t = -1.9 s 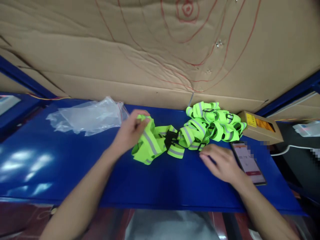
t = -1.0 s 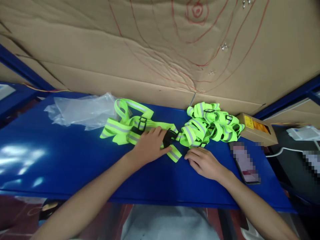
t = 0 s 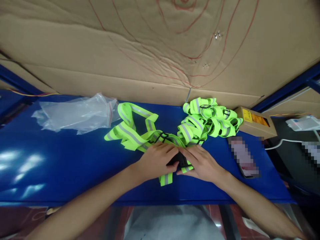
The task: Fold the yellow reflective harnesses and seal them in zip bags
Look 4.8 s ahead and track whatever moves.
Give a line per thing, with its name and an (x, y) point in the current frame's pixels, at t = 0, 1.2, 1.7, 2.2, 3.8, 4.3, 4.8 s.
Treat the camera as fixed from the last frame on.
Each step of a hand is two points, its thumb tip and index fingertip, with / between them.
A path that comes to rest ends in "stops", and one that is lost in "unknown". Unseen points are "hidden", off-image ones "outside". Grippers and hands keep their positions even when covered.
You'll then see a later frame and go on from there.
yellow reflective harness: (150, 139) (162, 125) (160, 126) (163, 150) (149, 115) (156, 133) (150, 164)
left hand: (175, 160)/(176, 155) outside/(44, 86) outside (146, 210)/(167, 204) unknown

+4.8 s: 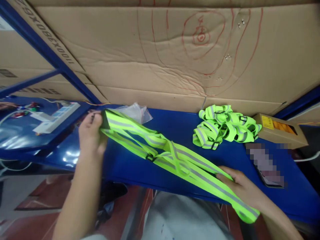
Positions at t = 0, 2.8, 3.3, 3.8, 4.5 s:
yellow reflective harness: (170, 157) (166, 161) (151, 140) (134, 158) (159, 145)
left hand: (104, 112)/(104, 115) (108, 153)/(106, 149) (97, 175)/(91, 173) (81, 195)/(80, 195) (137, 153)/(147, 143)

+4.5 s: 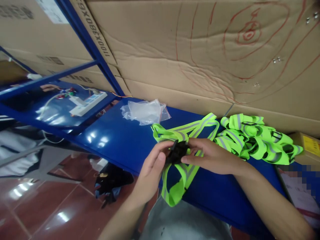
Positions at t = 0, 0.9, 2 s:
yellow reflective harness: (182, 150) (188, 147) (191, 152)
left hand: (161, 154)/(171, 145) (170, 129)/(165, 121) (165, 149)/(174, 130)
right hand: (180, 161)/(177, 154) (190, 144)/(194, 146) (186, 143)/(193, 148)

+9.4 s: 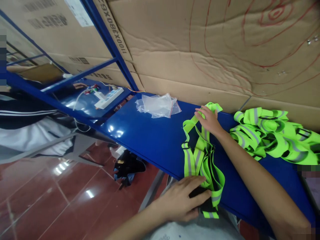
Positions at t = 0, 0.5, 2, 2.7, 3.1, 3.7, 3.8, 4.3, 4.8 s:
yellow reflective harness: (202, 157) (204, 154) (209, 152) (207, 148) (209, 149) (203, 147) (201, 145) (200, 143) (207, 146)
left hand: (199, 209)/(211, 193) (203, 205)/(219, 198) (200, 204)/(217, 194) (214, 206)/(224, 187) (213, 201)/(219, 190) (211, 202)/(220, 181) (212, 202)/(220, 178) (208, 213)/(217, 169) (214, 179)/(227, 166)
right hand: (194, 114)/(194, 111) (193, 113)/(193, 109) (219, 155)/(219, 148) (214, 165)/(215, 155) (215, 162)/(217, 153) (215, 165)/(210, 160) (218, 171)/(210, 160) (212, 195)/(208, 175) (239, 207)/(223, 196)

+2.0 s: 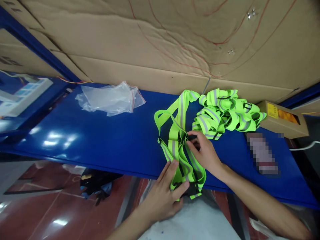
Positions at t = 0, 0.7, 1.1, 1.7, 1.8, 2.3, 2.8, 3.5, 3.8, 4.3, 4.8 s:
yellow reflective harness: (178, 141) (177, 138) (178, 138) (173, 138) (170, 137) (169, 135) (176, 137) (180, 139) (178, 138) (176, 140) (173, 136)
left hand: (177, 193)/(189, 181) (189, 190)/(196, 171) (188, 187)/(191, 176) (187, 187)/(192, 166) (188, 187)/(191, 164) (184, 200)/(188, 156) (186, 167)/(196, 150) (186, 148)/(190, 142) (182, 145)/(189, 138) (182, 145)/(185, 142) (190, 156)/(189, 152)
right hand: (188, 142)/(187, 135) (184, 154)/(184, 144) (185, 150)/(187, 141) (186, 154)/(180, 150) (189, 158)/(180, 150) (186, 182)/(180, 165) (208, 186)/(194, 181) (193, 178)/(192, 178) (190, 199)/(184, 171) (199, 186)/(186, 176) (199, 191)/(187, 182)

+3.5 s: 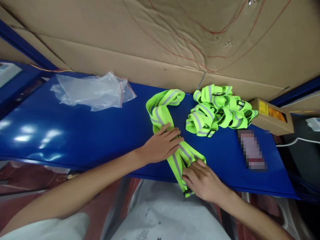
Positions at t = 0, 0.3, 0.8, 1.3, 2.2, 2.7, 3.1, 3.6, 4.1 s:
yellow reflective harness: (173, 137) (171, 136) (168, 138) (165, 134) (168, 125) (168, 126) (168, 128) (170, 140) (168, 150)
left hand: (179, 146)/(183, 140) (175, 142)/(182, 136) (175, 143)/(178, 140) (183, 154)/(182, 150) (183, 146)/(183, 145) (183, 145)/(183, 145) (184, 141)/(182, 144) (180, 135)/(178, 128) (181, 139)/(180, 136)
right hand: (185, 176)/(184, 176) (182, 197)/(177, 169) (191, 183)/(178, 174) (191, 189)/(178, 180) (167, 172)/(167, 164) (169, 187)/(168, 170) (165, 164)/(163, 157) (169, 173)/(166, 152) (168, 174)/(168, 164)

